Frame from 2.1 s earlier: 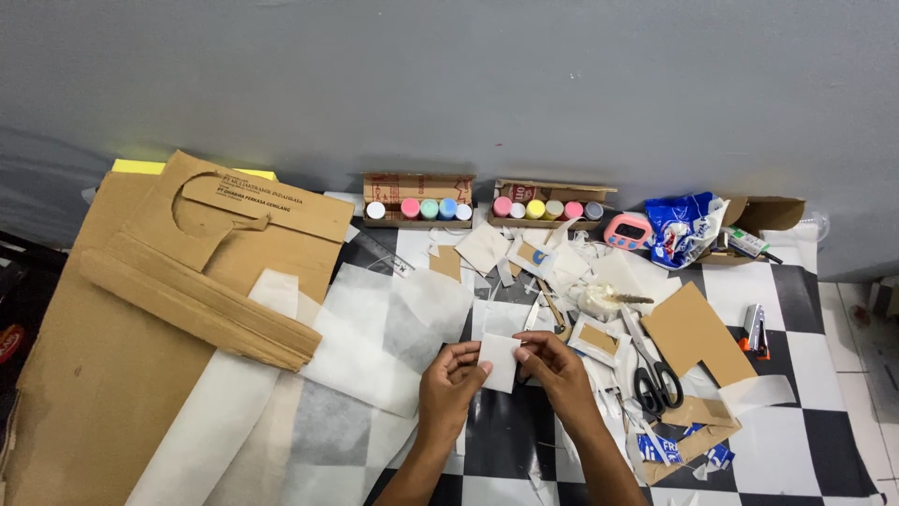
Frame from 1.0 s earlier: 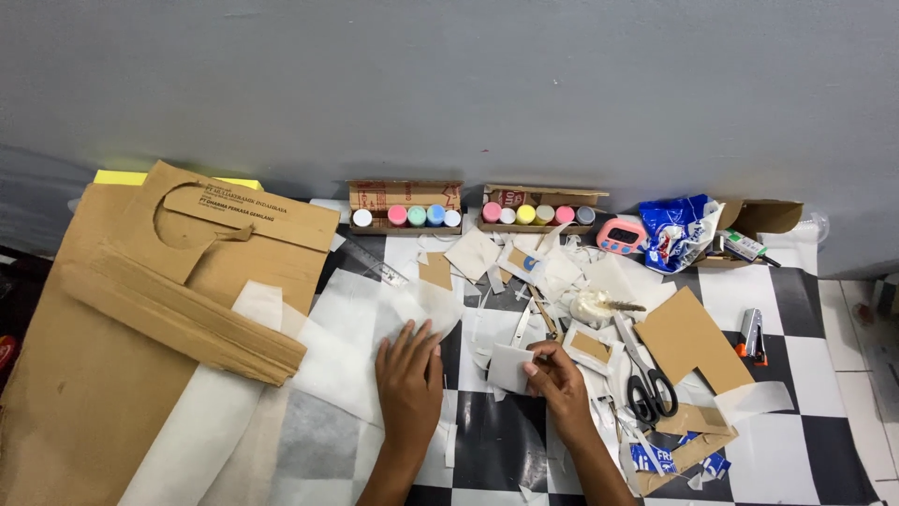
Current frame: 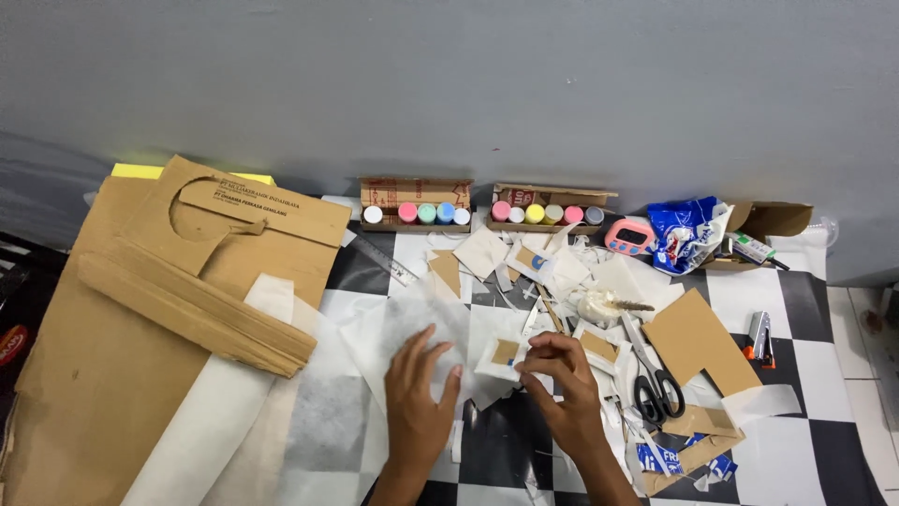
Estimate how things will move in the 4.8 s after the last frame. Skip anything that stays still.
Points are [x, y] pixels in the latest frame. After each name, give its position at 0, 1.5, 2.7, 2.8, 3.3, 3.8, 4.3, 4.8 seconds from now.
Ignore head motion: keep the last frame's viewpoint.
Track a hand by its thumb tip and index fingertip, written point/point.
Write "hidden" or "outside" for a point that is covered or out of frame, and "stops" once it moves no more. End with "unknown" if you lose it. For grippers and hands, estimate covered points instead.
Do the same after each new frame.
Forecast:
white paper-covered cardboard square: [503, 357] [533, 351] [622, 361] [625, 361] [608, 348] [594, 355] [553, 371] [525, 369]
white paper-covered cardboard square: [598, 347] [598, 347] [598, 347] [598, 347] [598, 347] [565, 343] [528, 385] [504, 364]
thin white paper sheet with cut notches: [428, 344] [429, 341] [373, 300] [375, 299] [391, 323] stops
left hand: [460, 374]/[450, 346] [440, 369]/[434, 335] [355, 334]/[316, 293] [357, 334]/[321, 294] [422, 357]/[409, 321] [499, 380]/[500, 352] [512, 384]/[512, 372] [499, 364]/[506, 359]
right hand: [519, 380]/[517, 374] [539, 351]/[545, 318] [656, 369]/[649, 366] [656, 368]/[652, 365] [633, 340]/[623, 318] [575, 375]/[595, 350] [551, 399]/[555, 370] [517, 403]/[526, 373]

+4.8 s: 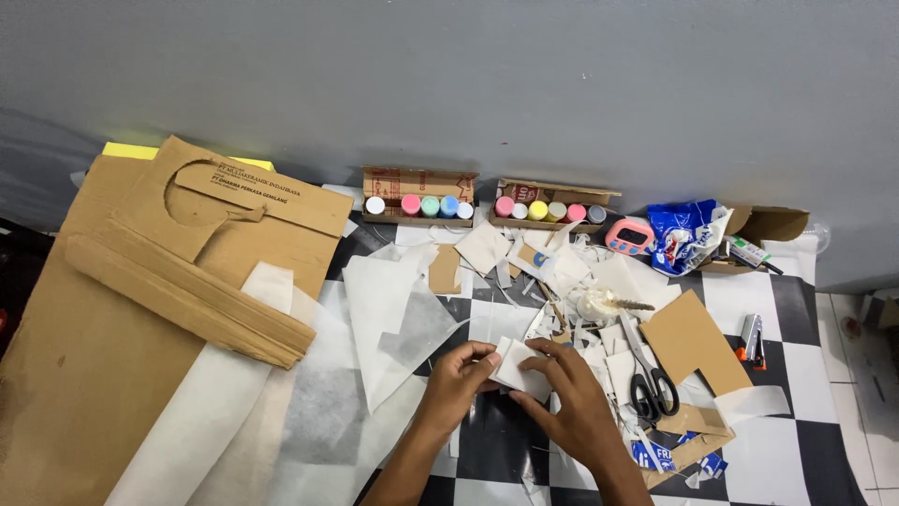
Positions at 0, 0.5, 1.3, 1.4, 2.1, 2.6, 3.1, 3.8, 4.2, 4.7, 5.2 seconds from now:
white paper-covered cardboard square: [521, 365] [674, 290] [641, 282] [641, 282] [612, 259] [593, 244] [628, 253] [629, 265] stops
white paper-covered cardboard square: [503, 360] [660, 285] [624, 284] [624, 284] [556, 269] [592, 262] stops
white paper-covered cardboard square: [483, 249] [483, 249] [483, 249] [483, 249] [483, 249] [483, 249] [483, 249] [514, 246] [563, 252] stops
small brown cardboard rectangle: [445, 270] [445, 270] [445, 270] [445, 270] [445, 270] [445, 270] [445, 270] [439, 270] [485, 287] [534, 305] [512, 358]
left hand: [496, 360]/[503, 355] [495, 367]/[500, 356] [492, 378]/[503, 368] [493, 379]/[503, 367] [492, 378]/[505, 367] [492, 378]/[503, 368] [491, 374]/[502, 366] [458, 296]/[440, 287] [475, 312]/[470, 288] [464, 302]/[464, 308] [459, 313]/[462, 306]
right hand: [513, 399]/[523, 369] [649, 306]/[685, 287] [532, 271]/[537, 249] [545, 260]/[547, 248] [555, 280]/[572, 256] [588, 251]/[598, 241] [632, 246]/[668, 221] [502, 274]/[527, 247] [513, 292]/[528, 263] [545, 312]/[549, 306] [531, 366]/[531, 350]

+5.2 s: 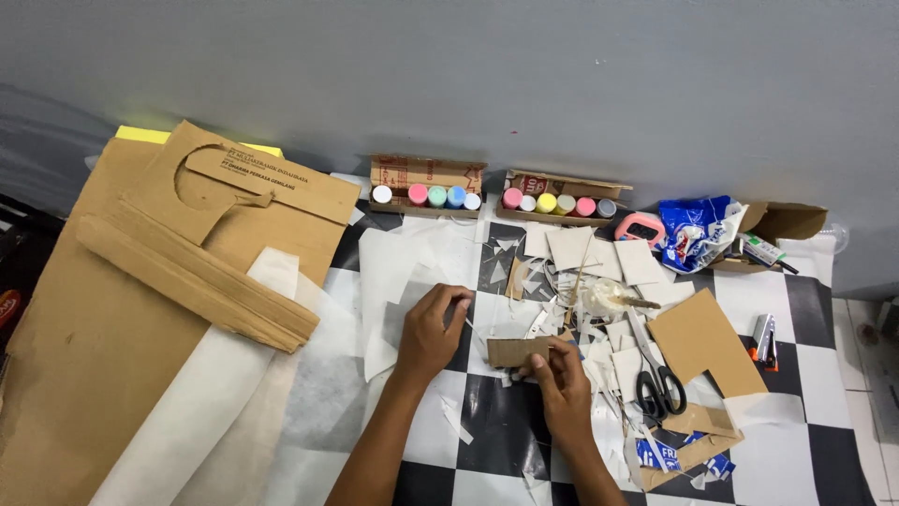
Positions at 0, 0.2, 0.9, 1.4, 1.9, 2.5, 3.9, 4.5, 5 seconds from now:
small brown cardboard rectangle: [517, 351] [515, 352] [515, 359] [456, 310] [450, 309] [487, 349] [519, 353] [448, 350] [445, 352]
thin white paper sheet with cut notches: [400, 288] [400, 288] [400, 288] [400, 288] [400, 288] [400, 288] [500, 337] [504, 331] [504, 331]
small black-handled scissors: [523, 344] [523, 344] [523, 344] [522, 342] [527, 369] [543, 368] hidden [562, 391] [562, 391]
left hand: [464, 303]/[467, 297] [468, 319]/[478, 312] [506, 365]/[495, 353] [451, 329]/[449, 307] [450, 333]/[440, 305] [481, 357]/[477, 349] [447, 354]/[450, 345] [427, 348]/[444, 337] [438, 357]/[448, 342]
right hand: [536, 360]/[537, 343] [527, 363]/[537, 339] [527, 362]/[529, 339] [498, 371]/[503, 361] [523, 400]/[526, 377] [535, 393]/[540, 366] [540, 361]/[533, 348] [462, 351]/[460, 332] [461, 370]/[471, 337]

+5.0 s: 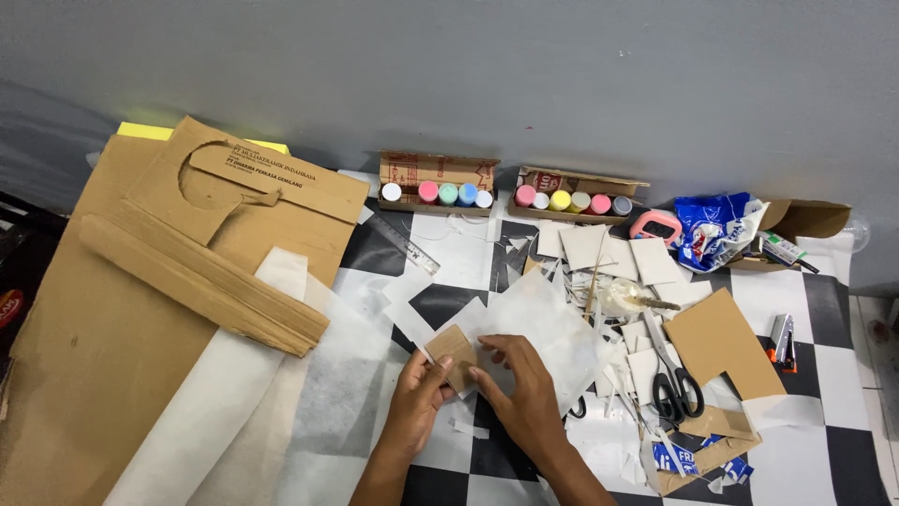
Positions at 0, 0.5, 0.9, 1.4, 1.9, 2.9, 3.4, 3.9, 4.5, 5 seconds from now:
small brown cardboard rectangle: [454, 357] [455, 357] [454, 358] [456, 359] [451, 353] [441, 343] [442, 342] [447, 341] [503, 366] [541, 358]
thin white paper sheet with cut notches: [515, 337] [518, 336] [516, 335] [508, 341] [507, 346] [494, 357] [494, 357] [506, 354] [472, 377] [459, 400]
left hand: [447, 363]/[456, 347] [447, 362]/[455, 347] [449, 366]/[454, 348] [451, 370]/[454, 350] [446, 365]/[448, 327] [436, 346]/[440, 324] [437, 347]/[440, 318] [439, 350]/[445, 322] [406, 337]/[410, 317] [436, 324]/[434, 307]
right hand: [471, 376]/[481, 343] [472, 381]/[475, 349] [467, 380]/[464, 346] [498, 366]/[503, 332] [492, 384]/[502, 342] [504, 373]/[511, 342] [484, 377]/[489, 339] [448, 365]/[461, 315] [519, 377]/[516, 347] [551, 386]/[558, 352]

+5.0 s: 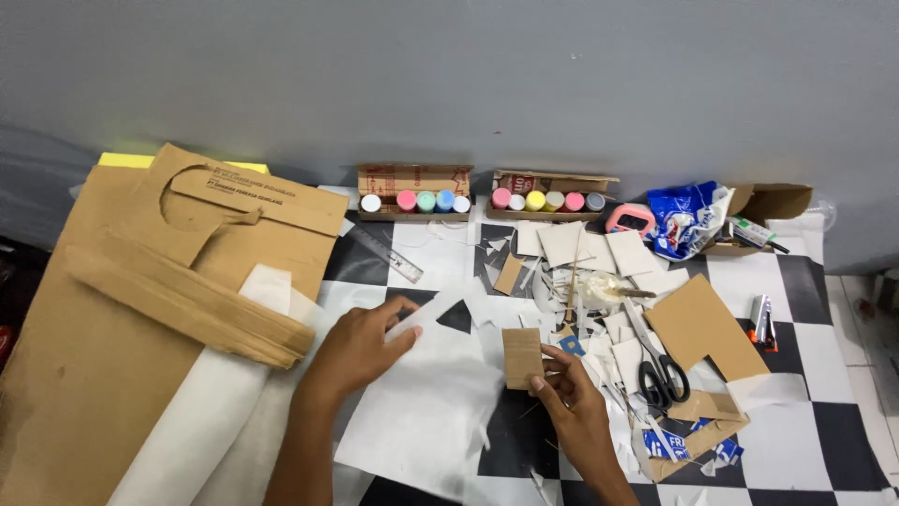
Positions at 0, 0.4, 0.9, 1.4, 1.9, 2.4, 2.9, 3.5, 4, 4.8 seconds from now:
small brown cardboard rectangle: [523, 358] [527, 364] [497, 331] [501, 317] [538, 329] [518, 316] stops
thin white paper sheet with cut notches: [419, 401] [436, 365] stops
glue spreader stick: [632, 292] [632, 292] [632, 292] [636, 300] [645, 300] [669, 302] [588, 322] [540, 320] [541, 319] [537, 325]
left hand: [414, 333]/[413, 316] [488, 346]/[476, 320] [498, 333]/[500, 314] [475, 299]/[516, 300] [550, 356]/[539, 302] [504, 320]/[523, 299] [522, 333]/[532, 304] stops
right hand: [533, 385]/[539, 350] [538, 389]/[545, 357] [608, 357]/[594, 374] [634, 305]/[638, 299] [646, 307]/[655, 302] [689, 317]/[697, 310] [610, 340]/[611, 327] [563, 340]/[564, 332] [561, 338]/[562, 330] [559, 342]/[556, 338]

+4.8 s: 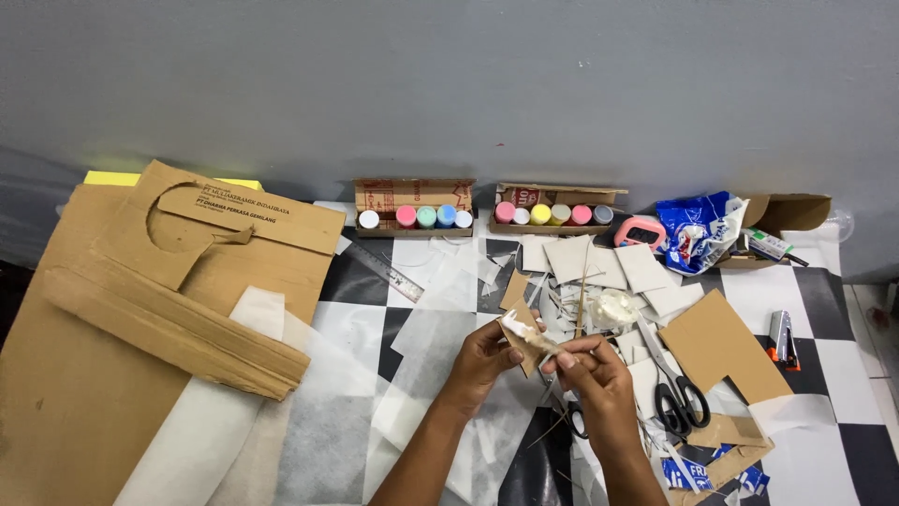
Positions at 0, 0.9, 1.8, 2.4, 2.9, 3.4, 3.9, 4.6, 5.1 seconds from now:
small brown cardboard rectangle: [524, 339] [528, 338] [531, 338] [529, 336] [531, 335] [531, 336] [526, 338] [504, 319] [504, 320]
glue spreader stick: [541, 342] [546, 340] [562, 334] [557, 336] [559, 334] [559, 334] [569, 328] [563, 340] [562, 352]
left hand: [525, 357]/[532, 318] [526, 357]/[534, 322] [528, 356]/[532, 333] [525, 356]/[531, 327] [527, 356]/[532, 326] [529, 356]/[533, 331] [524, 356]/[530, 319] [505, 337]/[502, 304] [505, 339]/[504, 301]
right hand: [564, 359]/[561, 354] [568, 359]/[564, 352] [580, 350]/[577, 345] [577, 356]/[573, 349] [573, 349]/[570, 341] [576, 349]/[574, 343] [581, 350]/[579, 321] [591, 368]/[584, 347] [590, 376]/[581, 354]

